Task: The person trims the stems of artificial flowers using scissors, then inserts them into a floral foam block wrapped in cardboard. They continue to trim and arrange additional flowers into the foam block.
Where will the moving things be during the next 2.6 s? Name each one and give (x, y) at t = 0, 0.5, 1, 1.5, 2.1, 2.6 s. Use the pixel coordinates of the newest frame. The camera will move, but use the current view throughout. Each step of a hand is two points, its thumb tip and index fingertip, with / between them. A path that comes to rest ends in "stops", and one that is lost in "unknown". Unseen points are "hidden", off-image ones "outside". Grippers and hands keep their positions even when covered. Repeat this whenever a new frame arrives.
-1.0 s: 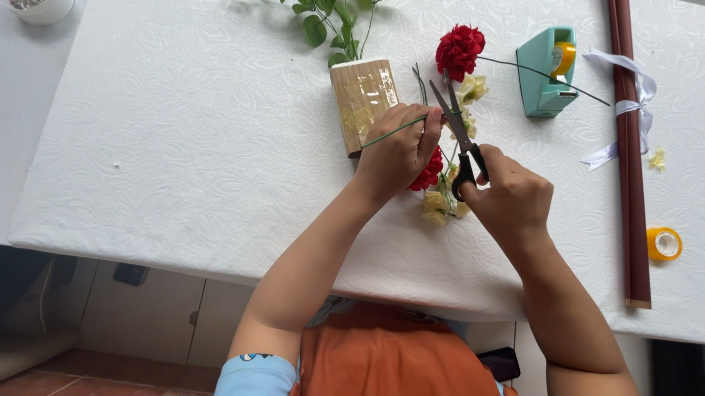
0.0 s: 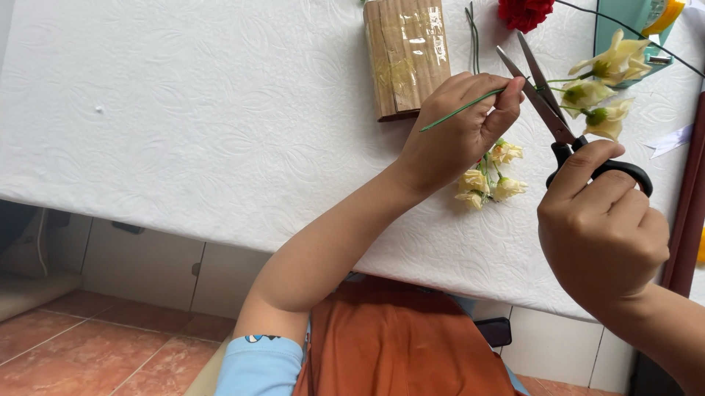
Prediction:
black-handled scissors: (564, 133) (565, 146) (576, 138) (624, 95) (579, 151) (579, 151)
pale yellow flower sprig with long green stem: (567, 90) (567, 99) (556, 99) (537, 81) (564, 63) (566, 138)
left hand: (516, 90)/(509, 103) (518, 96)/(503, 116) (513, 91)/(484, 123) (517, 90)/(497, 110) (517, 70)/(518, 103) (540, 119)/(526, 131)
right hand: (611, 157)/(621, 151) (625, 172)/(625, 148) (626, 145)/(636, 121) (582, 132)/(668, 95) (597, 162)/(613, 115) (664, 138)/(663, 130)

